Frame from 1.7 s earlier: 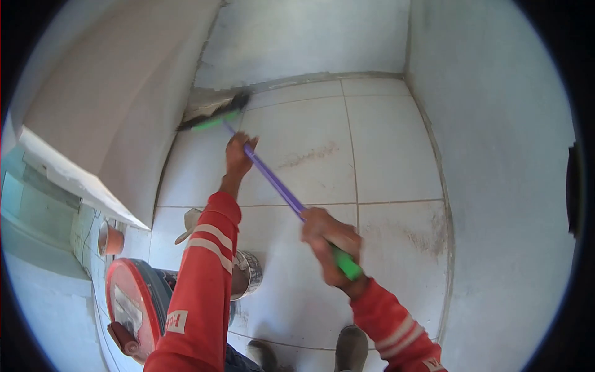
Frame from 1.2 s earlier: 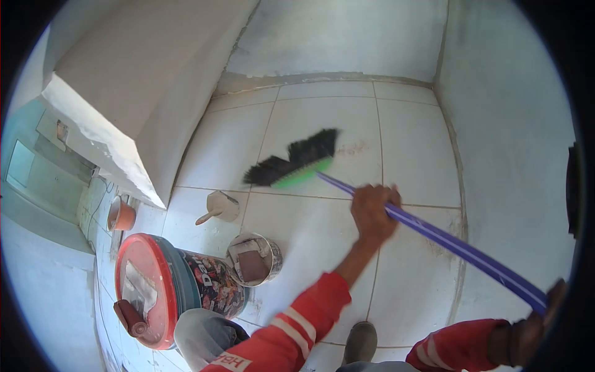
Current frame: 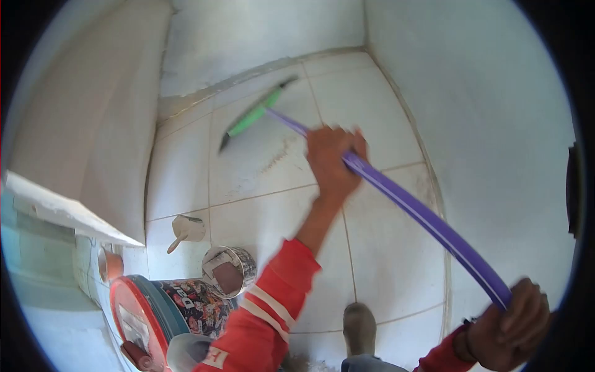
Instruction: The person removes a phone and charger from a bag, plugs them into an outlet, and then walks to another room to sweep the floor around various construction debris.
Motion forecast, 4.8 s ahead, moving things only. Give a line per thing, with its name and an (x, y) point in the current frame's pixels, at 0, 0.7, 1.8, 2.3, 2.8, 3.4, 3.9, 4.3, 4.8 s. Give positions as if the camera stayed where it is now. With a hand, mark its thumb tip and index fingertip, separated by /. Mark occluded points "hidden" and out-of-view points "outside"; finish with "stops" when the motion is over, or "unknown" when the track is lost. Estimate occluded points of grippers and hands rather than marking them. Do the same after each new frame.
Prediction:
broom with purple handle and green head: (358, 166) outside outside outside outside outside outside hidden outside
left hand: (355, 131)/(345, 152) outside outside (270, 360)/(266, 366) outside unknown

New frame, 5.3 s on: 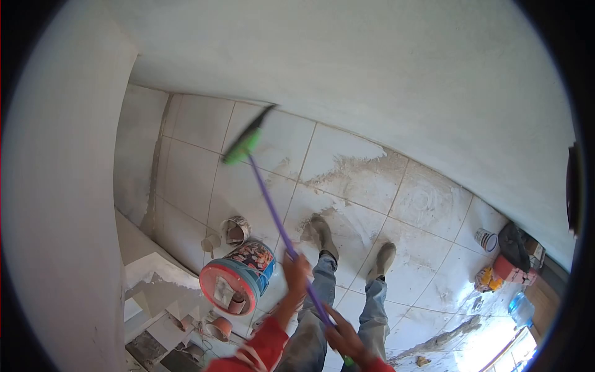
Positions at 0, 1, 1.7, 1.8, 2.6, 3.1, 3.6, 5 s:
broom with purple handle and green head: (282, 232) (276, 224) (397, 272) (400, 278) (383, 301) (349, 312) (310, 305) (385, 361)
left hand: (303, 252)/(298, 246) (284, 231)/(285, 236) (407, 295)/(402, 287) (407, 299)/(402, 293) (391, 315)/(388, 312) (365, 316)/(352, 311) (323, 299)/(313, 297) outside
right hand: (329, 328)/(326, 306) (324, 291)/(321, 268) (397, 366)/(400, 350) (416, 371)/(416, 353) outside/(400, 362) (380, 366)/(378, 358) (349, 351)/(344, 337) (390, 368)/(393, 357)

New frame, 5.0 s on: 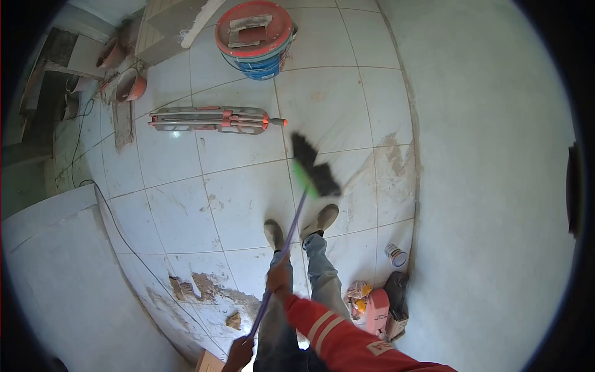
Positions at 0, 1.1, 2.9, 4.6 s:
broom with purple handle and green head: (288, 244) (360, 254) (342, 302) (333, 310)
left hand: (253, 340)/(254, 344) (320, 345)/(318, 344) outside outside/(344, 371)
right hand: (273, 265)/(289, 252) (343, 270)/(360, 256) (332, 317)/(339, 308) (331, 326)/(334, 315)

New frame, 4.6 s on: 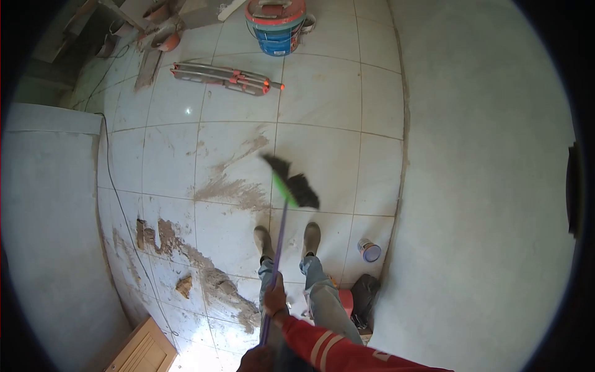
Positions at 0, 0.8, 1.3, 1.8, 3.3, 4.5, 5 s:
broom with purple handle and green head: (278, 256) (306, 186) (200, 292) (295, 199) (244, 200) (239, 292) (341, 243)
left hand: (267, 346)/(271, 344) (297, 243)/(301, 247) (211, 361)/(215, 362) (261, 292)/(264, 292) (259, 314)/(259, 311) (234, 365)/(231, 365) (303, 323)/(302, 325)
right hand: (273, 283)/(280, 272) (308, 196)/(312, 187) (202, 317)/(208, 304) (290, 230)/(297, 221) (246, 232)/(252, 215) (232, 312)/(238, 300) (327, 256)/(342, 246)

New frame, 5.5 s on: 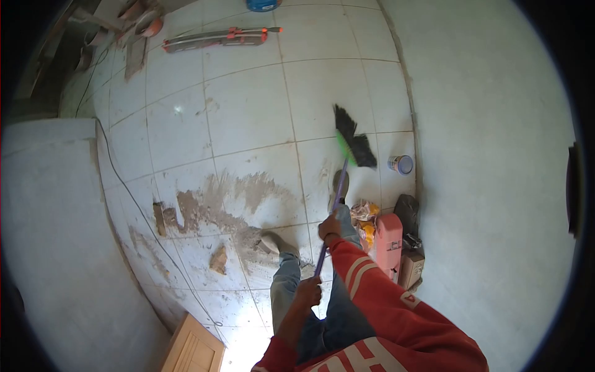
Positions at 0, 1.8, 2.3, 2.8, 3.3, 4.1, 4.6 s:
broom with purple handle and green head: (335, 209) (208, 175) (164, 222) (166, 128) (137, 183) (184, 247) (234, 258)
left hand: (318, 279)/(321, 281) (224, 257)/(229, 258) (194, 307)/(192, 307) (176, 175)/(181, 175) (168, 244)/(173, 247) (230, 316)/(231, 317) (252, 322)/(256, 322)
right hand: (323, 222)/(339, 206) (219, 198)/(224, 191) (169, 248)/(171, 229) (185, 148)/(179, 132) (145, 208)/(144, 190) (201, 278)/(194, 255) (235, 281)/(239, 262)

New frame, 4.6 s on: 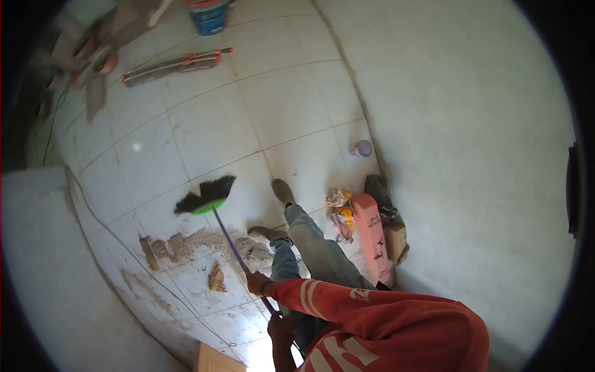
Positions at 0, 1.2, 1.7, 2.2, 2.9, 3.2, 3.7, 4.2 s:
broom with purple handle and green head: (241, 260) hidden hidden (359, 137) (373, 173) (355, 177) (348, 177) (284, 182)
small white paint can with bluish lid: (361, 149) hidden (362, 182) stops

